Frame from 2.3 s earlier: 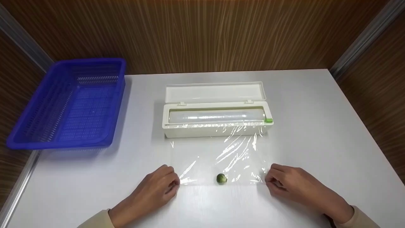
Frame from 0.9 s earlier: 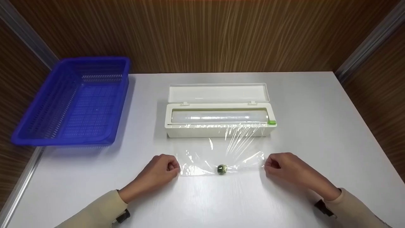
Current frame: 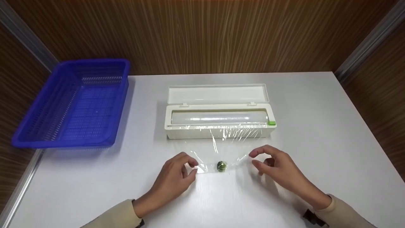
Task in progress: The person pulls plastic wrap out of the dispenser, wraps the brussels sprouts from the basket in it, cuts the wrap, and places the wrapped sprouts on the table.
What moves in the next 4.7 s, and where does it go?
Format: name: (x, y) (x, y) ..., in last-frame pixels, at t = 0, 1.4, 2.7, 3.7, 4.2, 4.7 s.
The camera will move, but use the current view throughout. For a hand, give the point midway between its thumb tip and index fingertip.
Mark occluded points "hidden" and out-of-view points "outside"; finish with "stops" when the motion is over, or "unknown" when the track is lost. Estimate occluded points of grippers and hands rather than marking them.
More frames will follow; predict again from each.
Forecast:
small green brussels sprout: (221, 166) (221, 164) (221, 162) (219, 156) stops
left hand: (199, 167) (223, 162) (225, 160) (224, 155) stops
right hand: (254, 160) (248, 161) (226, 162) (225, 153) (238, 142) (272, 119)

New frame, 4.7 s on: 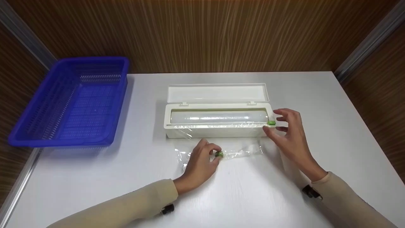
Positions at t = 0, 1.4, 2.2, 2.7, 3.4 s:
clear plastic wrap sheet: (225, 150) (226, 150) (237, 152) stops
left hand: (225, 154) (223, 153) (244, 138) (258, 126) (268, 122)

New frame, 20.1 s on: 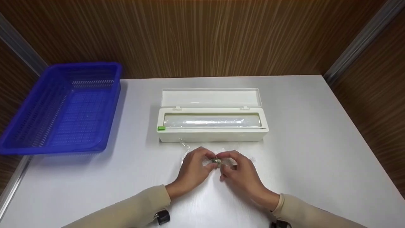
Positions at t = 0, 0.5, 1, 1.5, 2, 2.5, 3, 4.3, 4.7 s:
small green brussels sprout: (216, 161) (216, 162) (217, 163) (217, 161) (216, 164) (215, 166) (218, 170) stops
clear plastic wrap sheet: (216, 158) (216, 158) (217, 159) (219, 160) (217, 163) (216, 166) (218, 169) stops
left hand: (220, 160) (219, 161) (218, 164) (217, 161) (211, 166) (202, 175) (204, 190) (216, 196) (216, 176)
right hand: (223, 160) (218, 161) (222, 160) (220, 160) (220, 162) (223, 162) (232, 159) (218, 199) (221, 194)

